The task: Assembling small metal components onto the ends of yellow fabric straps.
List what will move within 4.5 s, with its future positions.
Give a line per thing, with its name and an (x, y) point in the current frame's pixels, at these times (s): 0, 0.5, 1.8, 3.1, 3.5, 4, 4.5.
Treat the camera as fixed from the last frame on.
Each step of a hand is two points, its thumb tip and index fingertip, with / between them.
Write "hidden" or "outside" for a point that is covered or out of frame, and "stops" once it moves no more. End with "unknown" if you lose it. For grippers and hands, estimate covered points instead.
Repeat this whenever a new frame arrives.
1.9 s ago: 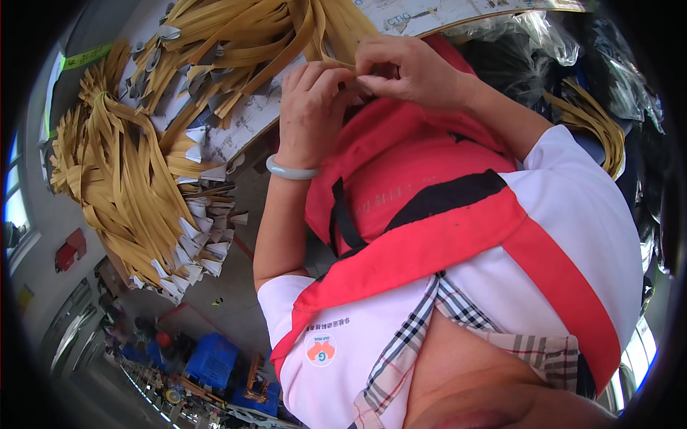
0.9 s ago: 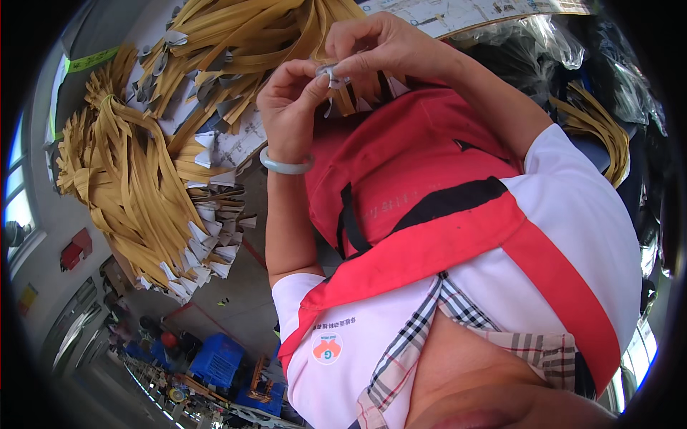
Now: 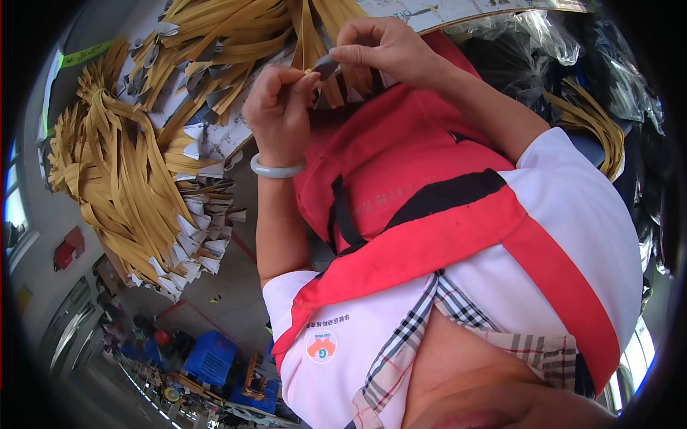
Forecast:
yellow strap with end tab: hidden (349, 50) (356, 47) (343, 32) (332, 29) (324, 29) (325, 32)
left hand: (295, 76)/(288, 82) (333, 101)/(333, 94) (379, 93)/(380, 93) (363, 91)/(358, 81) (348, 76)/(341, 69) (331, 70)/(325, 57) (338, 78)/(328, 75)
right hand: (341, 49)/(348, 54) (358, 108)/(361, 104) (391, 94)/(390, 88) (372, 79)/(367, 79) (358, 72)/(357, 73) (349, 55)/(344, 55) (345, 61)/(345, 70)

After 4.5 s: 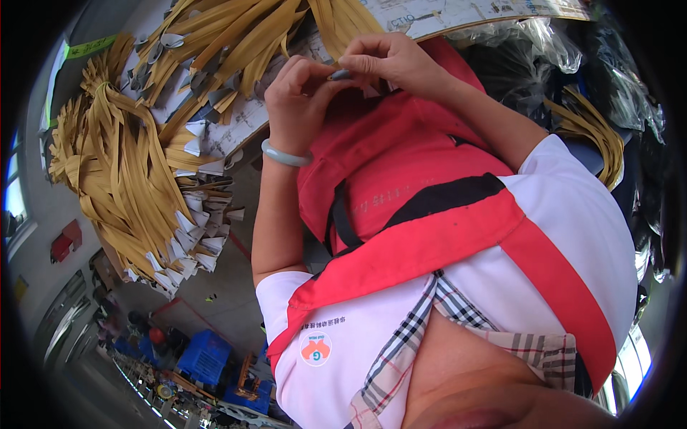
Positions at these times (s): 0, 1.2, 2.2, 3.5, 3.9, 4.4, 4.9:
yellow strap with end tab: hidden (349, 47) (339, 38) (318, 43) (261, 52) hidden hidden
yellow strap with end tab: hidden (370, 29) (370, 29) (370, 29) (372, 38) (361, 40) (333, 32)
left hand: (338, 80)/(329, 76) (367, 113)/(372, 92) (351, 89)/(346, 83) (316, 76)/(316, 76) (244, 98)/(241, 93) (385, 99)/(384, 90) (350, 78)/(345, 72)
right hand: (346, 63)/(345, 72) (371, 83)/(375, 94) (369, 84)/(361, 84) (360, 46)/(363, 54) (401, 76)/(408, 74) (386, 69)/(383, 78) (365, 81)/(360, 75)

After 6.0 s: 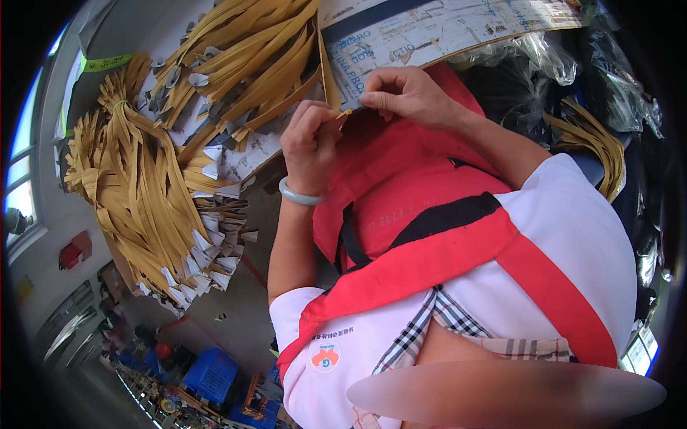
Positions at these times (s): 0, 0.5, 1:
yellow strap with end tab: (327, 75) (306, 74) (305, 82)
left hand: (337, 118)/(335, 120) (294, 136)/(288, 134) (246, 141)/(262, 143)
right hand: (364, 102)/(371, 108) (319, 93)/(329, 97) outside/(330, 4)

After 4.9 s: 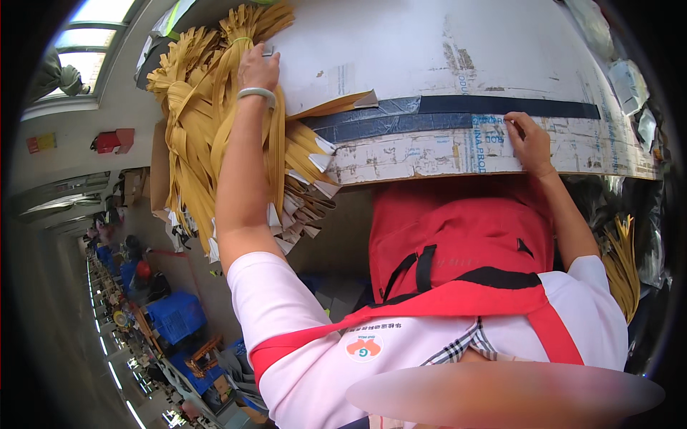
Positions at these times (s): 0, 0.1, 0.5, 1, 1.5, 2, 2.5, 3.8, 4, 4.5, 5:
bundle of yellow straps with white tips: (249, 123) (256, 106) (243, 106) (265, 87) (484, 118) (526, 119) (545, 137) (476, 143) (472, 146) (473, 122) (480, 141)
left hand: (276, 54)/(261, 47) (258, 45)/(242, 38) (247, 55)/(232, 64) (216, 20)/(209, 12) (395, 21)/outside (554, 80)/(545, 62) (509, 163)/(525, 179) (411, 175)/(424, 189) (430, 183)/(432, 195) (418, 176)/(437, 179) (408, 205)/(413, 192)
right hand: (509, 123)/(507, 116) (511, 124)/(510, 117) (504, 119)/(504, 112) (485, 108)/(477, 95) (544, 79)/(522, 68) (607, 102)/(588, 94) (594, 44)/(577, 42) (459, 70)/(475, 41) (434, 70)/(448, 33) (436, 35)/(445, 15) (468, 138)/(463, 136)

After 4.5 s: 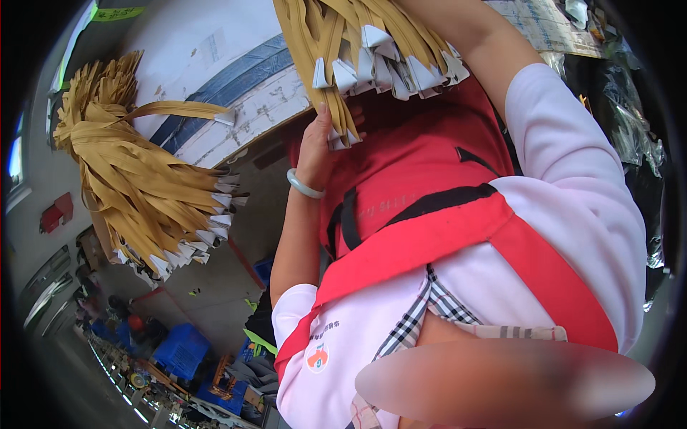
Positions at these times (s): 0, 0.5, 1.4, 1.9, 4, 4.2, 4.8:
bundle of yellow straps with white tips: (360, 27) (340, 7) stops
yellow strap with end tab: hidden hidden (284, 58) (288, 53) (165, 69) stops
yellow strap with end tab: hidden hidden hidden hidden (306, 96) (311, 94) (283, 52)
left hand: (320, 104)/(347, 103) (321, 140)/(320, 124) (309, 113)/(302, 103) (316, 91)/(300, 71) (316, 138)/(315, 125) (323, 139)/(316, 121) (299, 94)/(293, 92)
right hand: outside (352, 39)/(347, 40) (320, 110)/(322, 105) (323, 82)/(326, 74) (344, 143)/(337, 135) (343, 139)/(336, 135) (301, 93)/(317, 85)

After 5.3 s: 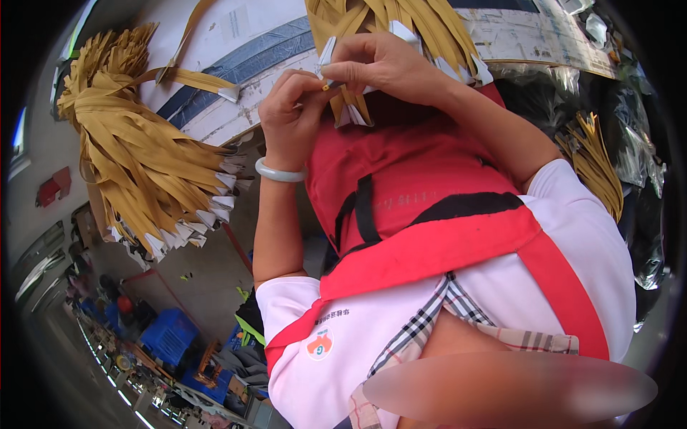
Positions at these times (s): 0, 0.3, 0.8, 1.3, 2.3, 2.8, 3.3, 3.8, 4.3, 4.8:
yellow strap with end tab: (320, 38) (247, 50) (250, 47) (250, 47) (250, 47) (250, 47) (250, 47) hidden hidden hidden
yellow strap with end tab: hidden hidden (320, 59) (304, 25) outside outside (308, 9) (313, 35) outside outside
left hand: (322, 87)/(318, 85) (205, 103)/(197, 106) (324, 107)/(312, 101) (311, 73)/(301, 71) (307, 56)/(298, 45) (297, 48)/(294, 37) (307, 62)/(302, 66) (279, 49)/(272, 38) (336, 62)/(325, 46) (338, 60)/(334, 49)
right hand: (331, 63)/(336, 70) (340, 56)/(346, 59) (370, 149)/(371, 140) (322, 81)/(315, 73) (316, 50)/(321, 50) (312, 42)/(315, 35) (319, 41)/(331, 48) (340, 65)/(353, 68) (379, 44)/(383, 47) (365, 40)/(367, 37)

